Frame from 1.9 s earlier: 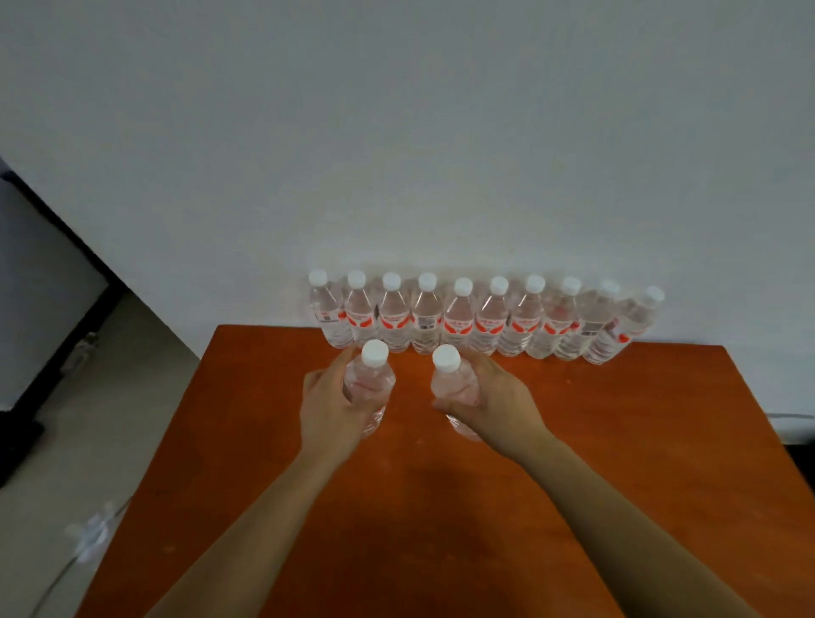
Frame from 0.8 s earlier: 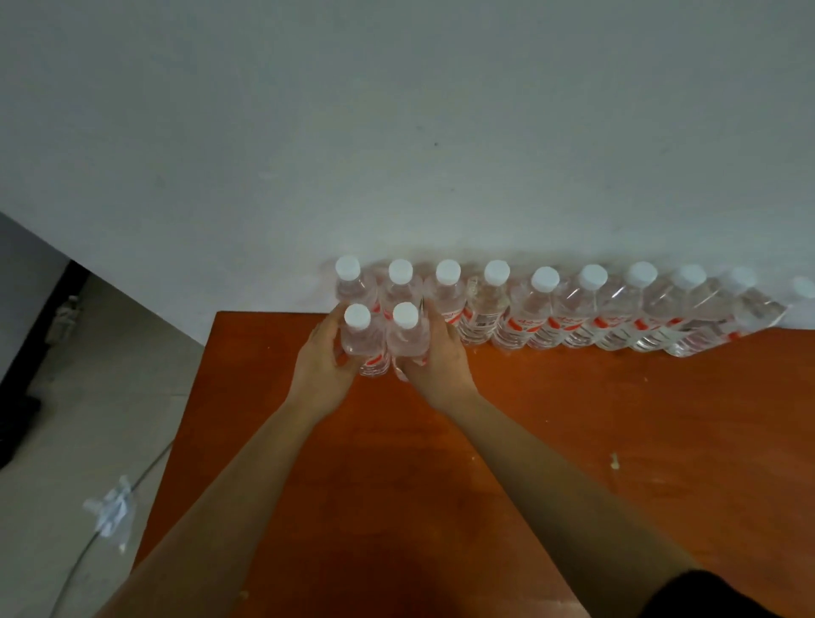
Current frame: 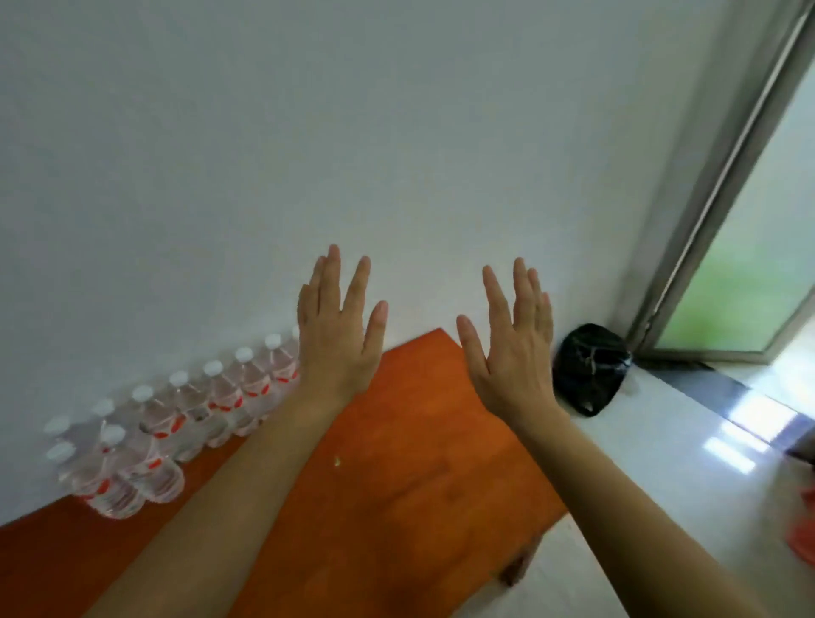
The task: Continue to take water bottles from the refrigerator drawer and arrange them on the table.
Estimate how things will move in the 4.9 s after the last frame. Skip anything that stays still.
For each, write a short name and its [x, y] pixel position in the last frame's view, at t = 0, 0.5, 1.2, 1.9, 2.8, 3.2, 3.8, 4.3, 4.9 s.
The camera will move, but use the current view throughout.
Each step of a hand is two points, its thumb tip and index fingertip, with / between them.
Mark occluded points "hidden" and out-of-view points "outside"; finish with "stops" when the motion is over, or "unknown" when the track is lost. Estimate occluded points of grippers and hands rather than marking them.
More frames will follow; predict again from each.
left hand: [380, 301]/[363, 257] outside unknown
right hand: [465, 316]/[490, 268] outside unknown

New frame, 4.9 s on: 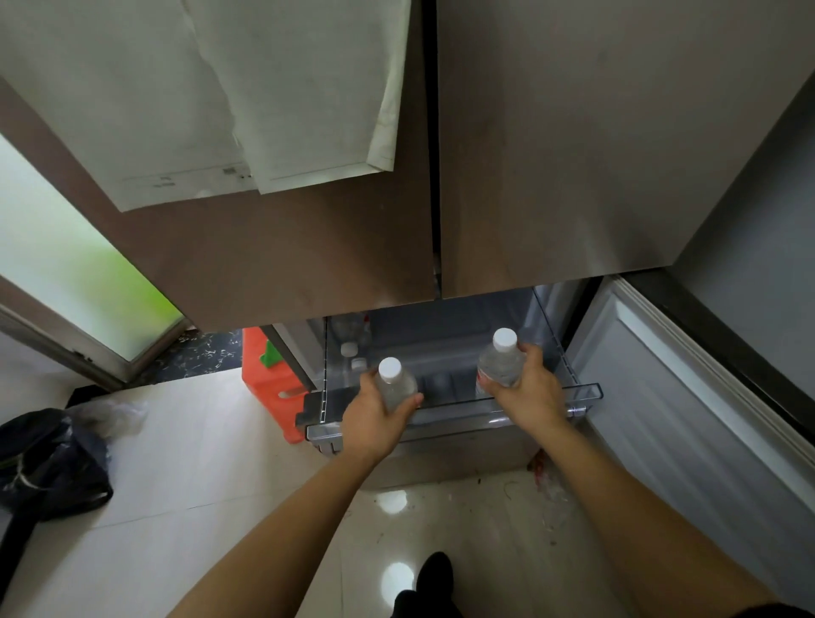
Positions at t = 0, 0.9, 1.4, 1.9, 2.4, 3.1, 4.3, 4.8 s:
clear water bottle with white cap: [396, 387] outside hidden hidden hidden hidden hidden hidden
clear water bottle with white cap: [499, 364] outside hidden hidden hidden hidden hidden hidden
left hand: [420, 395]/[381, 372] outside unknown
right hand: [478, 379]/[515, 348] outside/[221, 595] unknown

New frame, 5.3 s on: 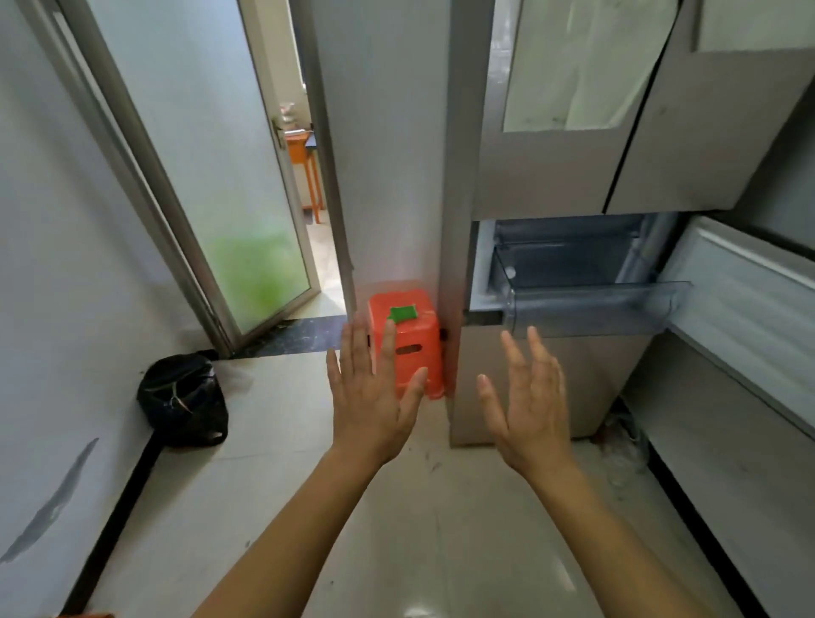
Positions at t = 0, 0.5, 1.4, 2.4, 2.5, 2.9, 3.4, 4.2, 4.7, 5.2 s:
clear water bottle with white cap: hidden hidden [523, 262] hidden hidden hidden [529, 254] [553, 269] [538, 257] [552, 259]
clear water bottle with white cap: hidden hidden [515, 255] [576, 257] [582, 257] [592, 260] [596, 257] [627, 256] [621, 251] [613, 260]
left hand: [419, 368]/[385, 322] [559, 267]/[540, 233] [521, 278]/[507, 269] [539, 287]/[530, 272] [539, 289]/[528, 275] [524, 299]/[510, 292] [524, 274]/[527, 265] [571, 299]/[567, 286] [549, 282]/[538, 272] [556, 254]/[540, 257]
right hand: [484, 379]/[509, 335] [622, 269]/[644, 247] [540, 262]/[537, 266] [589, 264]/[588, 276] [599, 262]/[600, 279] [605, 268]/[612, 279] [605, 261]/[611, 266] [638, 252]/[639, 254] [609, 260]/[622, 253] [598, 272]/[612, 256]

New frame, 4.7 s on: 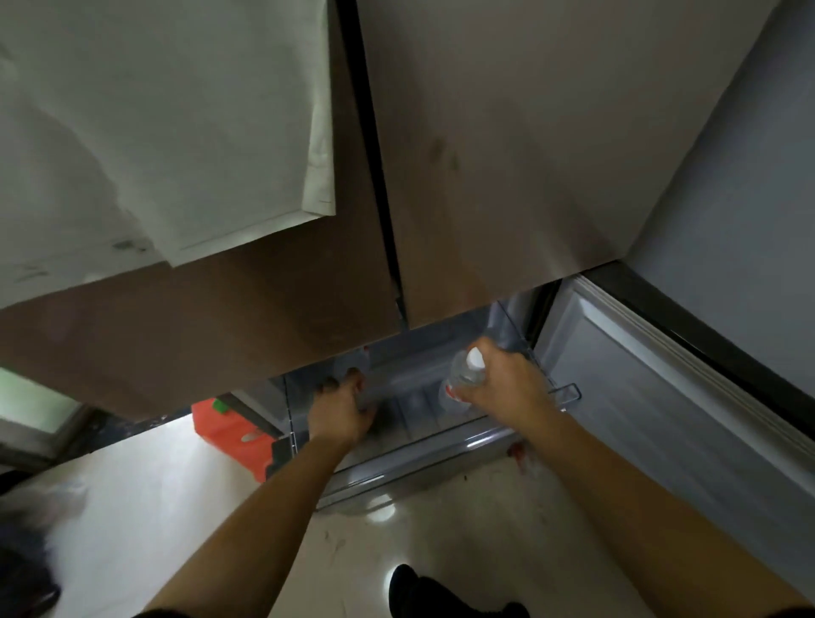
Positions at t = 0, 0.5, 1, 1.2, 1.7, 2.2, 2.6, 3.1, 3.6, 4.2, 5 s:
clear water bottle with white cap: [349, 372] [352, 411] [352, 411] [329, 449] hidden hidden hidden hidden hidden hidden hidden
clear water bottle with white cap: [465, 378] [460, 376] [449, 393] [422, 415] outside hidden hidden hidden hidden hidden hidden
left hand: [377, 408]/[360, 385] [363, 388]/[341, 390] [382, 422]/[340, 396] [366, 438]/[302, 414] outside unknown
right hand: [452, 385]/[474, 357] [443, 391]/[465, 347] [431, 409]/[455, 360] [404, 431]/[420, 373] outside unknown

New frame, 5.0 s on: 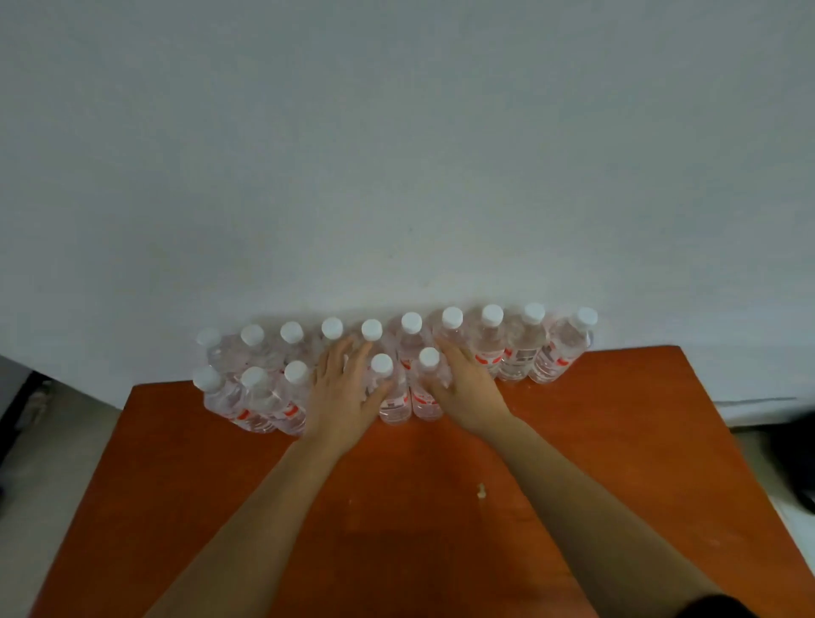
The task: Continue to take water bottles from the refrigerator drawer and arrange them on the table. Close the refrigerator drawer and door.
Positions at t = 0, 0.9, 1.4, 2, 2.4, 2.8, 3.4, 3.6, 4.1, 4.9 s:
clear water bottle with white cap: [388, 387] outside hidden hidden hidden hidden hidden hidden hidden hidden
clear water bottle with white cap: [429, 384] outside hidden hidden hidden hidden hidden hidden hidden hidden
left hand: [392, 377]/[369, 342] outside unknown

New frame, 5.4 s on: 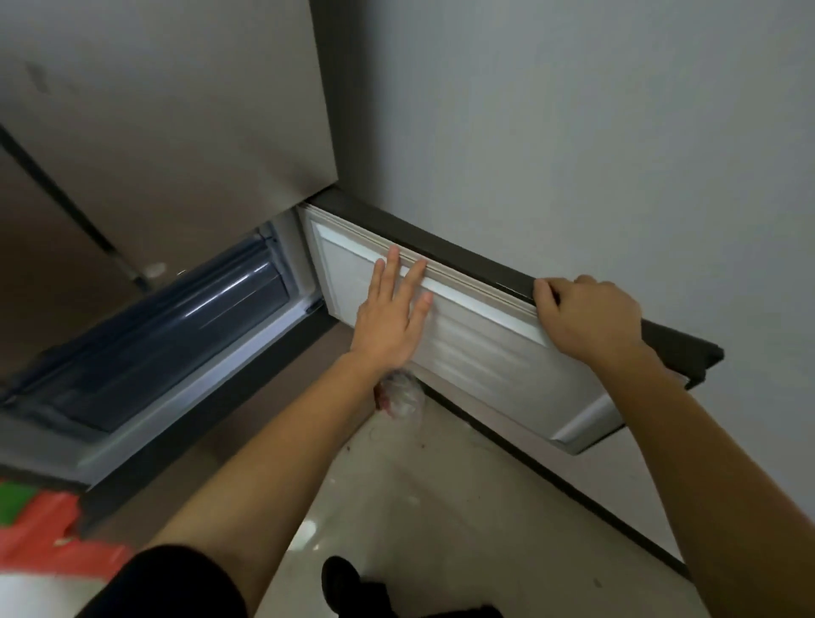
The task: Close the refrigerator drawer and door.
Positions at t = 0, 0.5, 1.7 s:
brown refrigerator door with white lining: [484, 325] [398, 413] [187, 344]
left hand: [427, 292]/[420, 260] [343, 382]/[351, 365] outside
right hand: [545, 280]/[552, 290] [412, 368]/[406, 330] [85, 394]/[148, 318]

